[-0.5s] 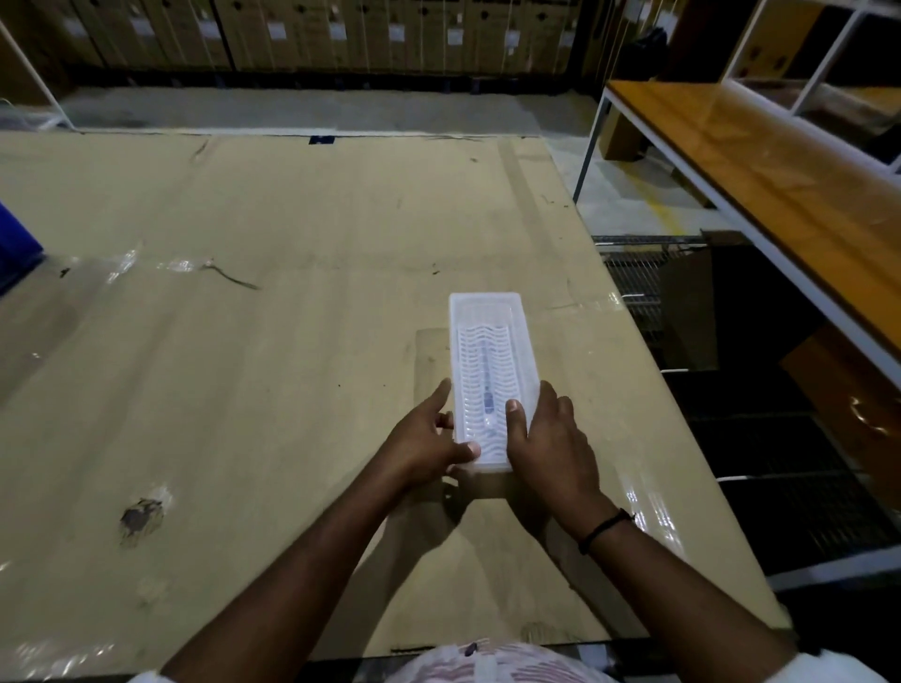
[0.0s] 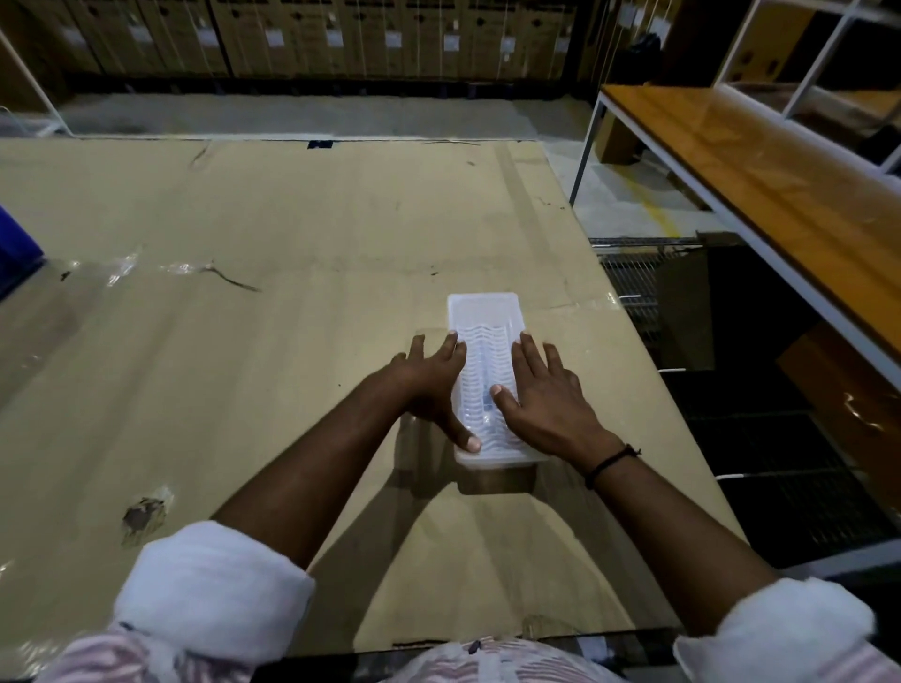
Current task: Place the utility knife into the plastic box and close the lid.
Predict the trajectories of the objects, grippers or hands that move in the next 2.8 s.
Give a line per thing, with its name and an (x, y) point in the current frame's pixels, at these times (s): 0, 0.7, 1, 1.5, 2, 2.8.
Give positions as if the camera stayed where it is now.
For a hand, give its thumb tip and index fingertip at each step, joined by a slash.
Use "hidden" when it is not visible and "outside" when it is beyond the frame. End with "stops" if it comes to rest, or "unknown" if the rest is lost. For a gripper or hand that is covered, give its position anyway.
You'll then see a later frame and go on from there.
left hand: (475, 450)/(460, 337) (467, 409)/(462, 322) (463, 406)/(461, 302) (473, 390)/(466, 297) (478, 305)/(467, 295) (467, 321)/(466, 309)
right hand: (494, 385)/(519, 338) (491, 338)/(516, 304) (489, 335)/(509, 299) (484, 312)/(496, 291) (486, 305)/(494, 300) (511, 340)/(509, 330)

